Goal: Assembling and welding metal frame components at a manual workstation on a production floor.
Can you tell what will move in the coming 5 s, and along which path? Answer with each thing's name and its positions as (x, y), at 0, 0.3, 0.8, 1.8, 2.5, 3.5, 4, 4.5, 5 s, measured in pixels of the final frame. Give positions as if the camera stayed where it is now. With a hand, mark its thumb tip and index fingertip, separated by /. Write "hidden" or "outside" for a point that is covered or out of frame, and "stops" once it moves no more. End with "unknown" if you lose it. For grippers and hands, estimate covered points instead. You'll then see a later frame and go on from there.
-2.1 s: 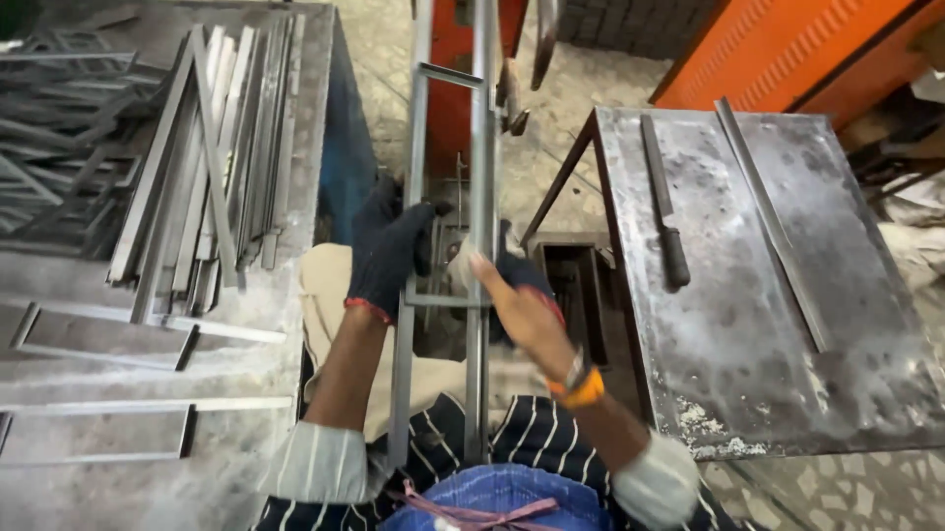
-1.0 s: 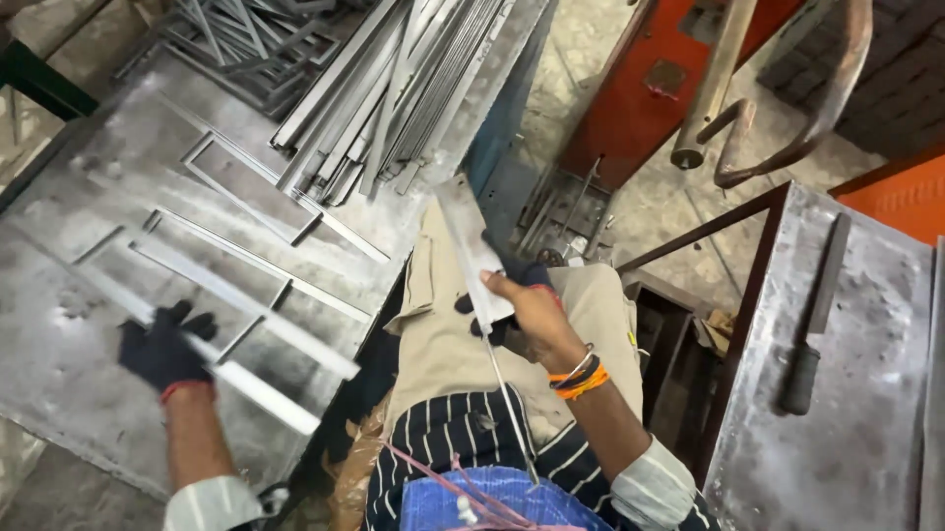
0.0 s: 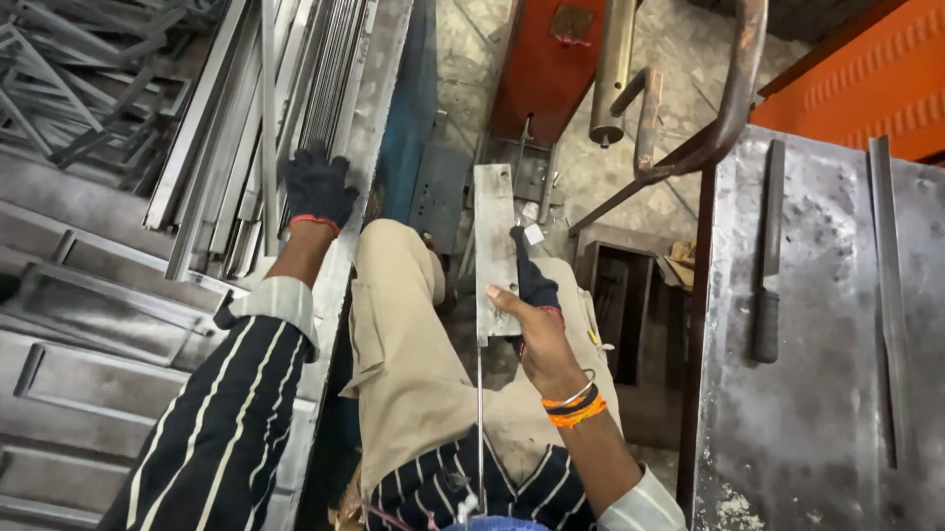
flat metal jig plate with rod: (496, 251) (489, 257) (474, 267) (521, 201) (579, 111) (504, 190) (514, 198) (511, 219) (469, 246)
metal frame with long rail: (106, 307) (106, 307) (106, 307) (106, 307) (106, 307) (106, 307) (106, 307) (106, 307) (140, 317)
long metal angle strip: hidden hidden (346, 137) (498, 88) (540, 153) (487, 221) (498, 233) (499, 247) (460, 268)
left hand: (353, 192)/(343, 166) (365, 210)/(337, 186) (367, 259)/(340, 245) (497, 187)/(507, 188) (525, 316)/(518, 297) (461, 126)/(483, 131) (473, 135)/(511, 149) (421, 195)/(428, 192) (209, 318)/(198, 294)
right hand: (495, 294)/(491, 278) (487, 296)/(483, 282) (477, 306)/(454, 305) (512, 225)/(514, 236) (556, 184)/(561, 165) (541, 294)/(522, 290) (544, 288)/(511, 308) (543, 298)/(522, 306) (505, 299)/(493, 324)

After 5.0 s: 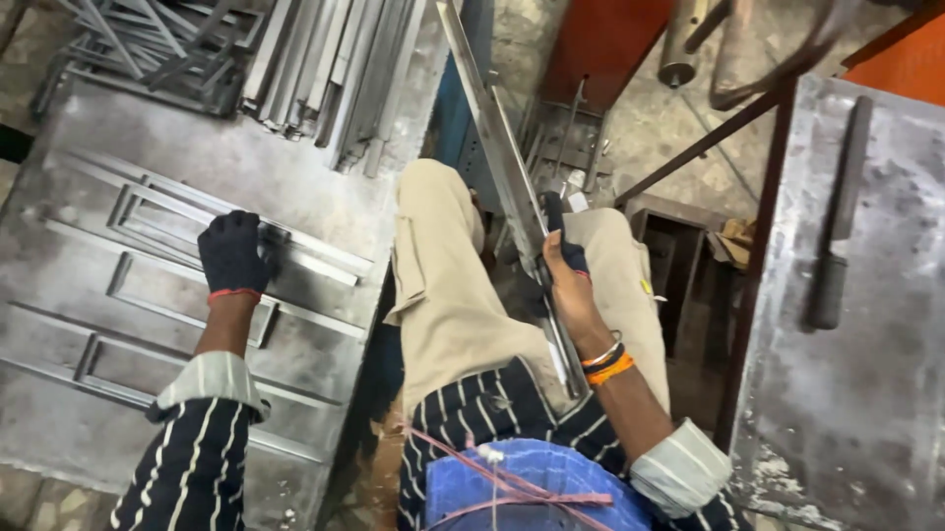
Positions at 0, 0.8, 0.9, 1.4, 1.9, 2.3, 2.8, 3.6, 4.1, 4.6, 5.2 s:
flat metal jig plate with rod: (520, 177) (514, 179) (518, 171) (550, 134) (612, 146) (704, 144) (771, 169) (762, 164) (798, 109) (833, 27) (832, 62)
metal frame with long rail: (204, 236) (278, 70) (340, 72) (525, 111) (613, 144) (759, 171) (842, 179) (835, 121) (863, 49) outside (880, 2)
long metal angle strip: (509, 199) (517, 207) (521, 203) (564, 169) (620, 167) (761, 188) (830, 203) (829, 168) (857, 103) (878, 10) (886, 50)
left hand: (264, 244)/(255, 219) (265, 8)/outside outside (476, 26)/outside (541, 29)/outside (625, 159)/(613, 85) (701, 157)/(691, 82) (710, 138)/(705, 67) (734, 70)/(738, 54) outside (766, 17)/(768, 5)
right hand: (553, 233)/(538, 258) (551, 245)/(536, 256) (552, 243)/(535, 262) (578, 247)/(560, 256) (626, 248)/(593, 256) (689, 276)/(650, 290) (739, 280)/(691, 290) (743, 265)/(703, 247) (771, 197)/(763, 163) (797, 95)/(793, 69) (803, 137)/(814, 96)

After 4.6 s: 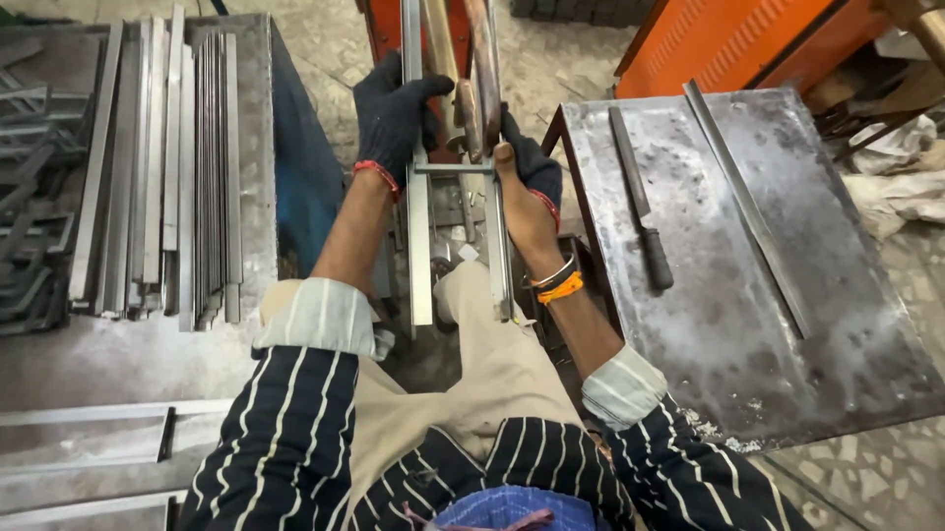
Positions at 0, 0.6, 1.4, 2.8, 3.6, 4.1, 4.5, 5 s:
flat metal jig plate with rod: (498, 96) (501, 121) (496, 288) (308, 352) (330, 293) (340, 294) (341, 296) (367, 276)
metal frame with long rail: (450, 74) (454, 96) (452, 278) outside outside stops
long metal angle strip: (490, 89) (494, 114) (492, 293) (95, 500) outside stops
long metal angle strip: hidden hidden hidden hidden hidden hidden (198, 215) (248, 199)
left hand: (440, 81)/(435, 71) (444, 107)/(445, 98) (423, 290)/(434, 277) outside (243, 322)/(226, 317) (260, 294)/(239, 284) (273, 357)/(261, 350) (313, 259)/(313, 278)
right hand: (497, 147)/(497, 127) (508, 177)/(511, 144) (490, 387)/(477, 361) (332, 366)/(339, 373) (346, 326)/(338, 325) (359, 323)/(348, 334) (360, 326)/(352, 336) (375, 311)/(367, 312)

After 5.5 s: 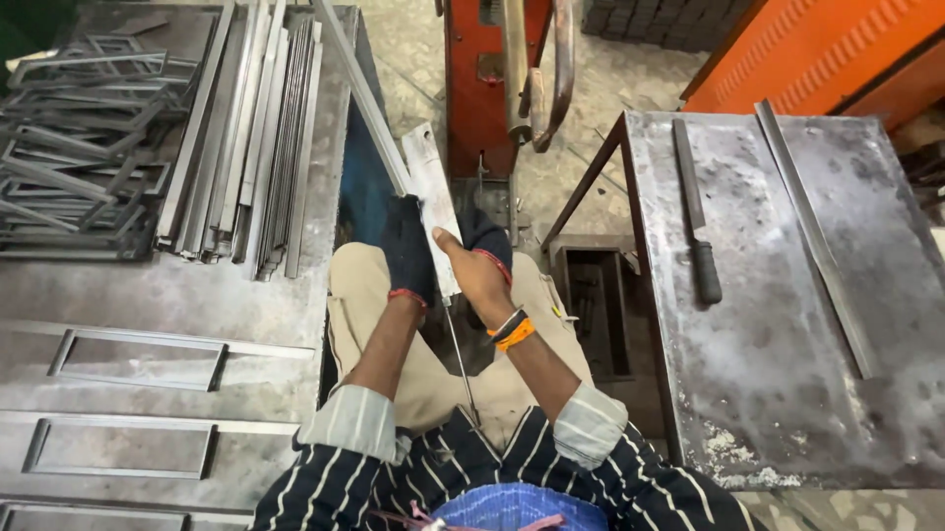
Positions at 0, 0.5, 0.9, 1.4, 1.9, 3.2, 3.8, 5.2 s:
flat metal jig plate with rod: (436, 207) (444, 136) (480, 123) (452, 184) (441, 180) (394, 219) (403, 221) (444, 198)
long metal angle strip: (363, 96) (436, 137) (480, 167) (454, 204) (443, 200) (383, 241) (373, 230) (455, 210)
metal frame with long rail: hidden hidden hidden hidden hidden (123, 308) (119, 310) (395, 179)
left hand: (411, 207)/(416, 198) (444, 255)/(439, 227) (454, 299)/(450, 272) (425, 170)/(438, 178) (405, 153)/(429, 172) (291, 261)/(298, 271) (163, 297)/(160, 277) (360, 130)/(336, 92)
right hand: (439, 232)/(454, 267) (447, 203)/(444, 183) (480, 180)/(481, 183) (454, 225)/(456, 194) (475, 250)/(454, 271) (434, 271)/(419, 297) (446, 277)/(437, 293) (476, 266)/(466, 263)

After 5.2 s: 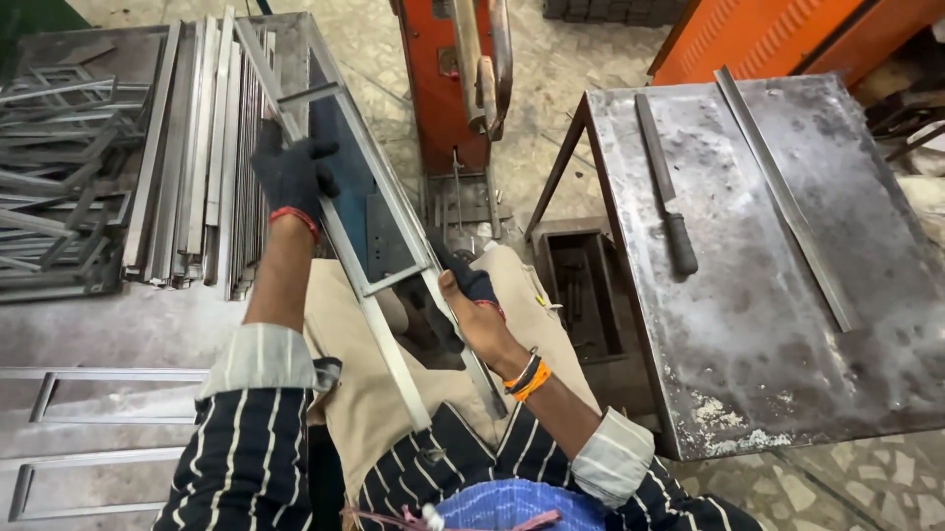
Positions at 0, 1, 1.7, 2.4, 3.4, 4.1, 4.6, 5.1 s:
flat metal jig plate with rod: (406, 207) (534, 209) (536, 167) (540, 174) (516, 93) (520, 100) (513, 118) (524, 115)
long metal angle strip: (406, 221) (534, 226) (531, 174) (534, 186) (514, 92) (516, 100) (511, 116) (521, 115)
metal frame with long rail: (354, 192) (491, 207) (489, 157) (493, 163) (477, 81) (476, 83) (472, 100) (484, 96)
left hand: (314, 144)/(286, 108) (475, 236)/(477, 210) (475, 185)/(459, 131) (476, 196)/(491, 181) (472, 134)/(472, 123) (462, 136)/(467, 129) (462, 155)/(465, 143) (464, 147)/(466, 147)
right hand: (444, 273)/(437, 270) (558, 315)/(538, 323) (551, 258)/(520, 268) (552, 273)/(543, 252) (523, 161)/(507, 186) (530, 168)/(517, 156) (521, 198)/(508, 228) (532, 182)/(516, 175)

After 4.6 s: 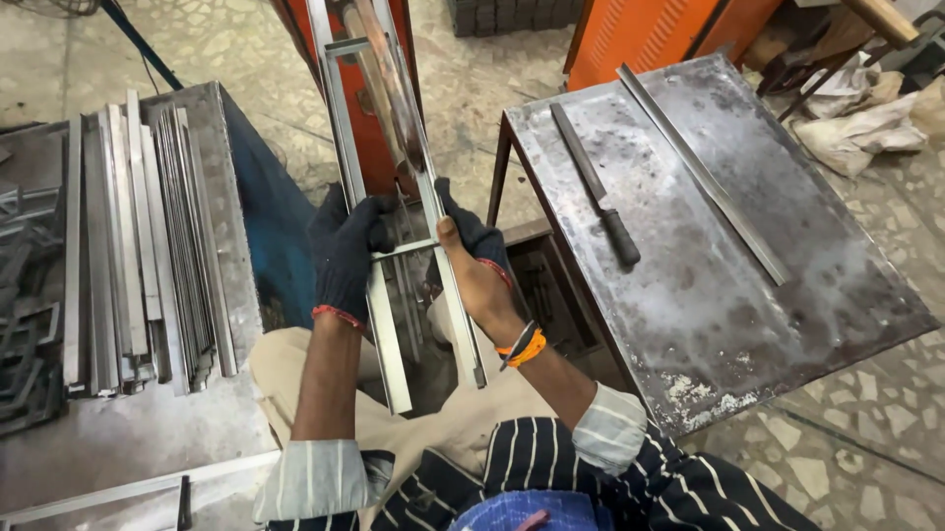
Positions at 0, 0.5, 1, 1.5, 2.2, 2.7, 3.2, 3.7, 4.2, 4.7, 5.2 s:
flat metal jig plate with rod: (422, 155) (429, 152) (419, 116) (414, 101) (443, 178) (457, 254) (442, 267) (310, 253) (263, 336) (288, 380) (280, 398)
long metal angle strip: (418, 155) (426, 152) (413, 123) (409, 117) (437, 186) (454, 263) (439, 283) (301, 258) (208, 346) outside outside
metal frame with long rail: (376, 148) (386, 141) (367, 110) (362, 96) (391, 177) (412, 257) (399, 270) (260, 256) (162, 364) outside outside
left hand: (376, 202)/(378, 190) (378, 193)/(382, 192) (355, 148)/(364, 148) (355, 140)/(364, 137) (385, 235)/(391, 235) (406, 329)/(415, 322) (386, 331)/(399, 327) (284, 295)/(273, 295) (192, 379)/(170, 391) outside outside
right hand: (446, 230)/(444, 258) (450, 215)/(438, 208) (436, 166)/(428, 146) (435, 159)/(425, 152) (471, 257)/(464, 234) (496, 355)/(470, 357) (466, 355)/(453, 324) (336, 295)/(362, 292) (316, 360)/(312, 370) (300, 407)/(295, 412) (299, 425)/(297, 432)

